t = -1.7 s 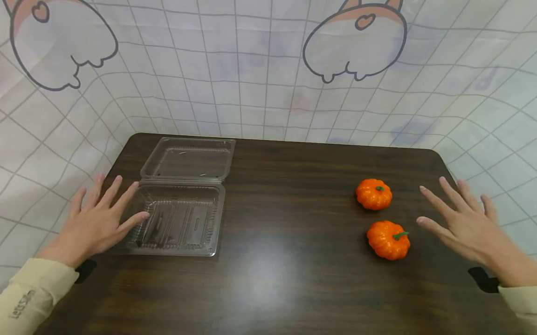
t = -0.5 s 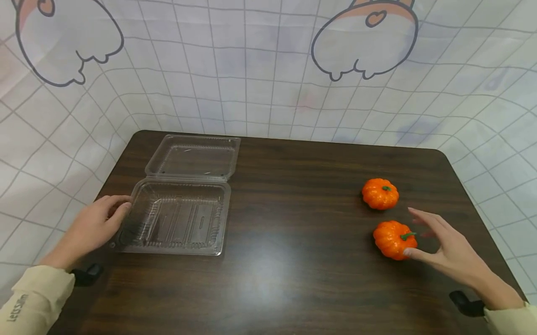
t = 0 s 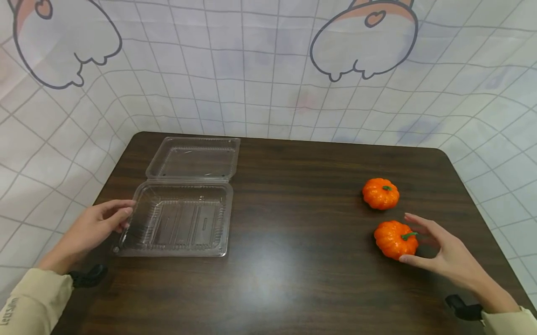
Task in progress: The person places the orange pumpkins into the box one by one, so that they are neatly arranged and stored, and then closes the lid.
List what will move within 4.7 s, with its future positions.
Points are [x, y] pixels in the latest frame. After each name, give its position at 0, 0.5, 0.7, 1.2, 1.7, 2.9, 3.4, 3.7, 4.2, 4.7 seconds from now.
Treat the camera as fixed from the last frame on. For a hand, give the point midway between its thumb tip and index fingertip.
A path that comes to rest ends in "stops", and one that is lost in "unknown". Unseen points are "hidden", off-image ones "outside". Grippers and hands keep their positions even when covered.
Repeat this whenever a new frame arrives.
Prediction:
clear plastic clamshell box: [183, 205] [186, 204] [188, 204] [195, 204] [206, 205] [242, 208] [258, 209] [269, 209] [282, 210] [295, 211]
small orange pumpkin: [396, 239] [396, 239] [396, 239] [397, 238] [402, 232] [387, 209] [372, 200] [359, 200] [338, 201] [320, 208]
left hand: [140, 204] [143, 209] [145, 208] [151, 208] [162, 209] [200, 211] [214, 210] [224, 209] [238, 209] [249, 210]
right hand: [395, 233] [395, 236] [394, 236] [396, 236] [401, 229] [388, 207] [373, 199] [362, 198] [341, 200] [324, 206]

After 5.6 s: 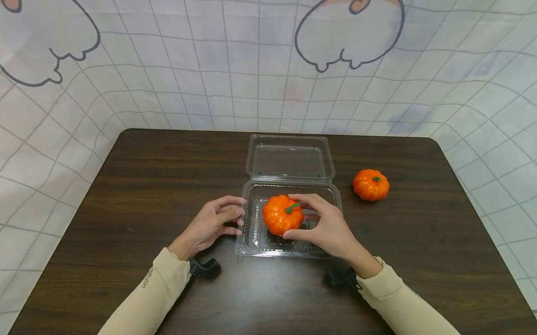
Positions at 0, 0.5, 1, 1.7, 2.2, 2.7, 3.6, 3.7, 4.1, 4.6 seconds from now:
small orange pumpkin: [283, 215] [278, 220] [275, 223] [272, 225] [269, 228] stops
right hand: [285, 213] [278, 218] [276, 220] [272, 221] [272, 223] [285, 216] [334, 192] [340, 189] [370, 180] [389, 174]

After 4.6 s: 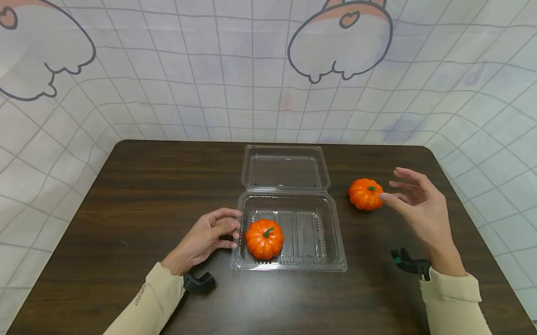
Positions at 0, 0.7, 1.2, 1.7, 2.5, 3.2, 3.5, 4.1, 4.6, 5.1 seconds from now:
right hand: [384, 183] [379, 189] [373, 192] [370, 193] [372, 193] [377, 190] [380, 190] [382, 192] [378, 196] [368, 200]

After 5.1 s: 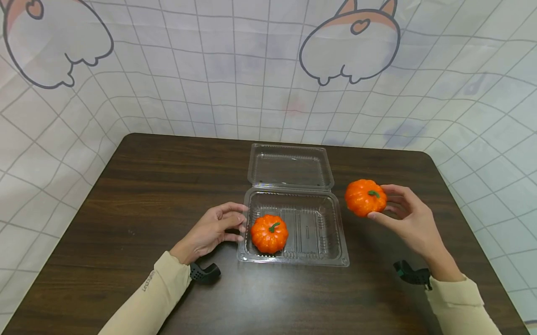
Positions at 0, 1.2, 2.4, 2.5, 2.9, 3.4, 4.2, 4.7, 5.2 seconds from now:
small orange pumpkin: [366, 198] [326, 215] [310, 231] [310, 232] [309, 235] [309, 237] stops
right hand: [371, 200] [333, 217] [313, 229] [313, 230] [311, 231] [311, 233] [312, 230] [318, 222] [329, 204]

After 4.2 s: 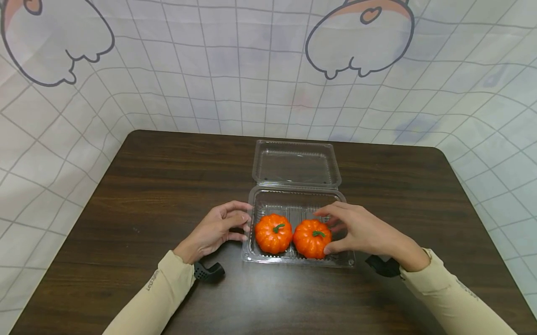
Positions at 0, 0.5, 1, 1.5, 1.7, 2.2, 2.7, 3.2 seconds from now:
right hand: [317, 231] [323, 223] [335, 204] [348, 176] [353, 168] [350, 162] [341, 161] [337, 158]

